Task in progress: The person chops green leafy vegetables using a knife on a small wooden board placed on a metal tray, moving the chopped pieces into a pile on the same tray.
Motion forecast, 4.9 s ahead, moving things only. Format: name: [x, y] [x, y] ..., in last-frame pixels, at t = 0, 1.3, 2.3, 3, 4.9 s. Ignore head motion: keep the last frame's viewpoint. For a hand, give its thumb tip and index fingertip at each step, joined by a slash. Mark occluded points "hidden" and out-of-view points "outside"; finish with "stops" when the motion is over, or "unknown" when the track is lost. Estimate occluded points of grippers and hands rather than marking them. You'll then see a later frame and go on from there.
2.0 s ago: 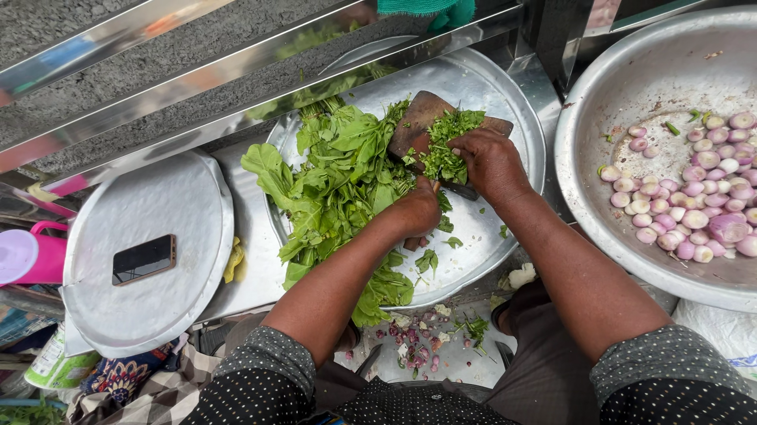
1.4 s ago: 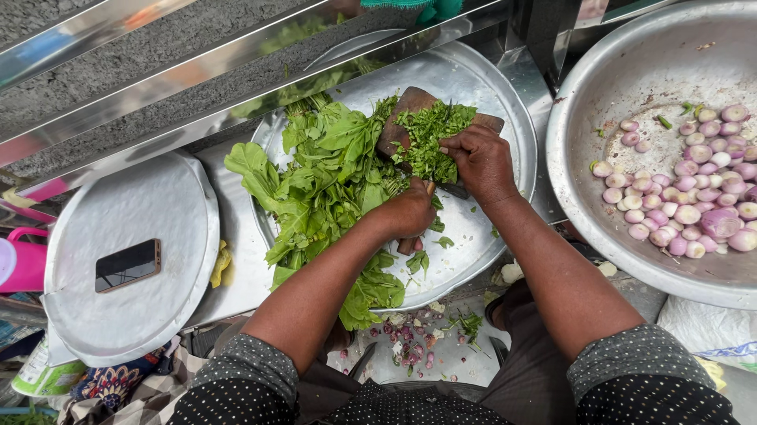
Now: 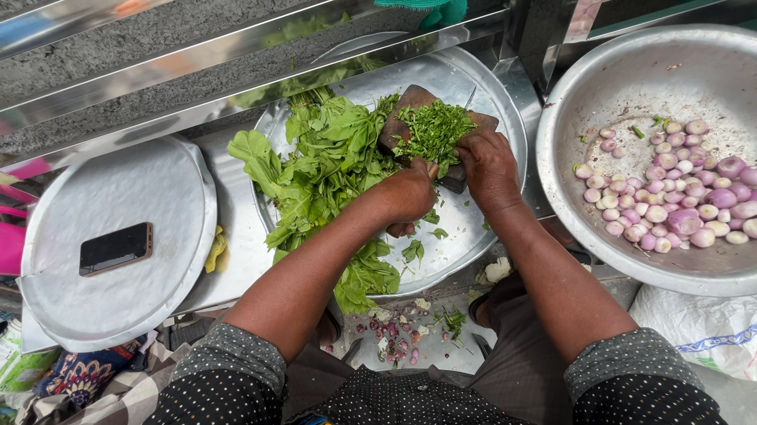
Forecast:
knife with wooden handle: [448, 144] [379, 172] [250, 219] [213, 229] [198, 204]
chopped green leaves: [435, 132] [404, 182] [411, 210] stops
bunch of leafy greens: [351, 136] [351, 136] [323, 119] [388, 71] [610, 252]
left hand: [421, 195]/[416, 169] [382, 224]/[368, 214] [286, 259]/[278, 253] [263, 257]/[259, 257] [243, 228]/[232, 230]
right hand: [460, 152]/[460, 144] [405, 176]/[407, 149] [371, 127]/[327, 111] [407, 69]/[404, 52] [649, 218]/[626, 191]

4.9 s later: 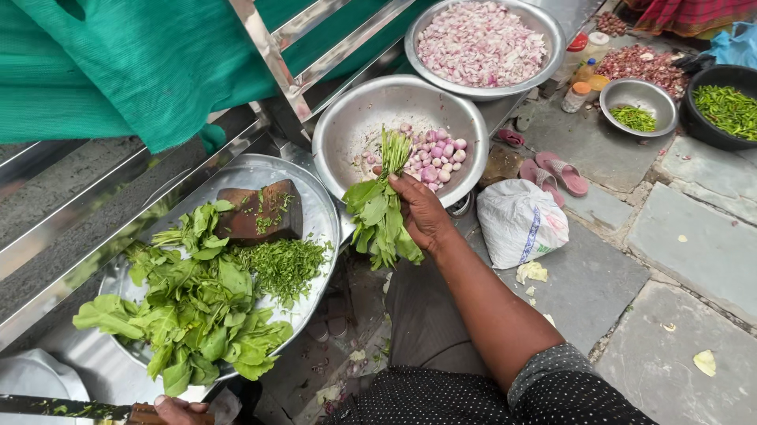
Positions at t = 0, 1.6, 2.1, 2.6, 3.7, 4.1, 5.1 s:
knife with wooden handle: [89, 411] hidden hidden hidden [249, 249] [268, 235] hidden
bunch of leafy greens: [386, 207] [326, 340] [330, 331] [332, 333] [366, 313] [365, 310] [576, 176]
right hand: [390, 177]/[374, 172] [314, 347]/[310, 323] [315, 336]/[314, 318] [315, 337]/[316, 318] [347, 309]/[336, 303] [344, 306]/[335, 301] [576, 144]/[556, 127]

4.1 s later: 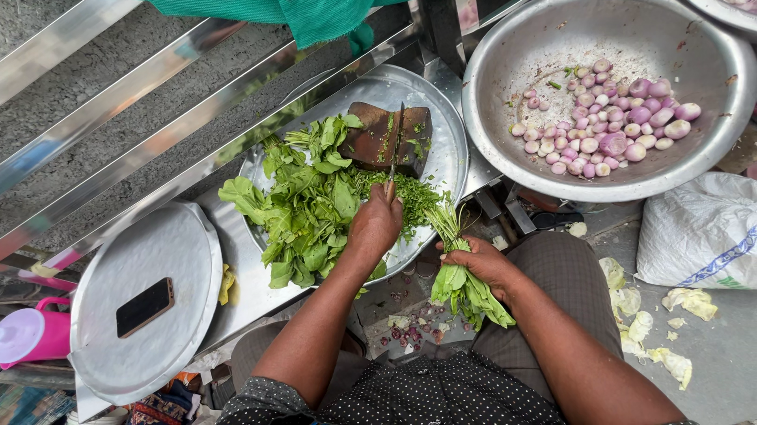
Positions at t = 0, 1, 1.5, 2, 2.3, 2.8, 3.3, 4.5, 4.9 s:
knife with wooden handle: [394, 157] hidden hidden [390, 136] [408, 141] [431, 164] [425, 162] [389, 154] [382, 158]
bunch of leafy greens: [464, 272] outside outside outside outside hidden outside [607, 198] [453, 154]
right hand: [444, 260]/[436, 248] outside outside outside outside unknown

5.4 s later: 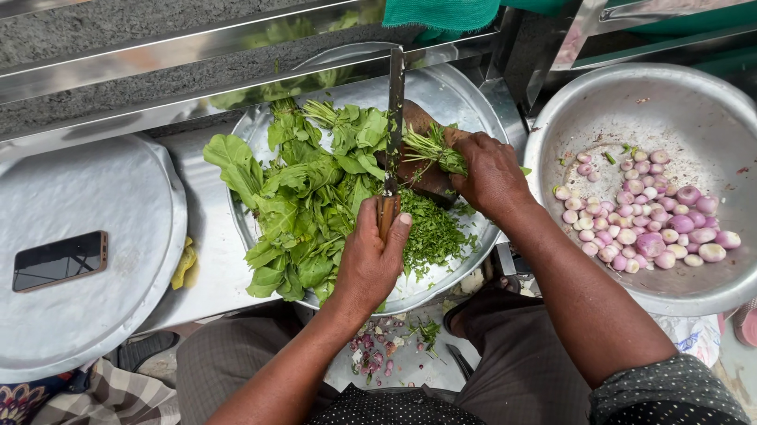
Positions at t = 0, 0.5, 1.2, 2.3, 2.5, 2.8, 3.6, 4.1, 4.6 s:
knife with wooden handle: [393, 144] [410, 170] [428, 165] [436, 109] [461, 110] [464, 89] [598, 137] outside [498, 157]
bunch of leafy greens: [455, 159] [448, 165] [447, 171] [452, 176] [451, 177] [457, 175] [434, 165] [421, 159] [425, 163]
bundle of green stem ends: hidden hidden [410, 153] [412, 148] [423, 147] [430, 146] [551, 215] [699, 398] [635, 400]
left hand: [406, 221]/[393, 208] [410, 225]/[398, 219] [419, 216]/[403, 203] [423, 189]/[407, 164] [419, 174]/[419, 138] [425, 159]/[421, 123] [585, 240]/[575, 195] [736, 411]/outside [481, 255]/[481, 213]
right hand: [456, 181]/[458, 147] [438, 183]/[450, 153] [447, 188]/[442, 173] [445, 196]/[441, 175] [444, 199]/[442, 174] [449, 189]/[446, 175] [411, 205]/[415, 177] [417, 174]/[411, 157] [407, 194]/[418, 150]

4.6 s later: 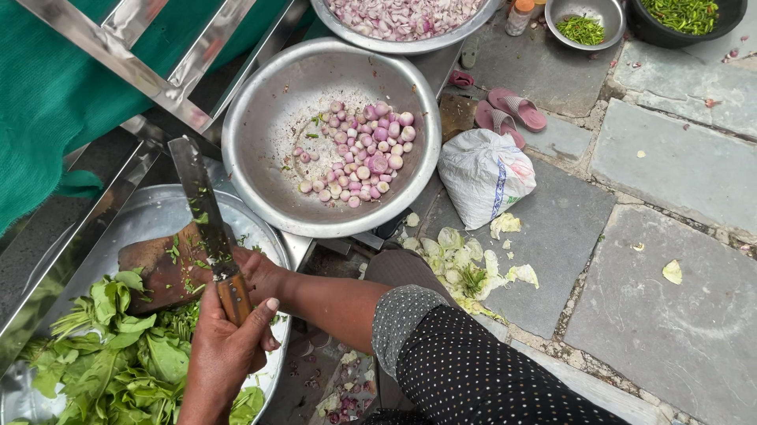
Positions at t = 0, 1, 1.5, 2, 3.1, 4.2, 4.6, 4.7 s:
knife with wooden handle: [211, 230] [186, 348] [201, 302] [194, 256] [204, 272] [220, 268] [226, 268] [227, 269]
left hand: [275, 304]/[255, 271] [246, 385]/[228, 375] [244, 327]/[233, 327] [226, 291]/[214, 296] [231, 316]/[216, 310] [249, 304]/[240, 301] stops
right hand: [217, 298]/[188, 262] [222, 268]/[193, 256] [226, 259]/[197, 253] [215, 260]/[207, 257] [218, 256]/[207, 255] [217, 258]/[210, 257] stops

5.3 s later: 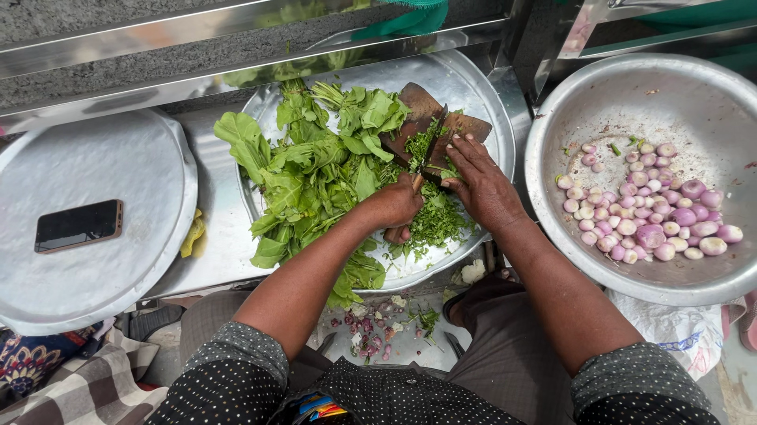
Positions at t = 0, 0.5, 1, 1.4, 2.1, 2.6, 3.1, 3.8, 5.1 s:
knife with wooden handle: [426, 159] [424, 160] [416, 141] [430, 144] [417, 162] [409, 167] [439, 163] [447, 165] [433, 168]
left hand: [420, 199]/[409, 184] [416, 202]/[404, 186] [415, 188]/[403, 177] [424, 191]/[407, 176] [401, 200]/[390, 193] [407, 203]/[395, 195] [430, 205]/[419, 191] [441, 208]/[430, 197] [421, 203]/[410, 181]
right hand: [445, 184]/[447, 150] [459, 141]/[450, 129] [446, 161]/[439, 143] [439, 158]/[431, 151] [426, 151]/[421, 144] [426, 150]/[424, 144] [448, 151]/[448, 145] [456, 160]/[456, 146] [448, 158]/[444, 152]

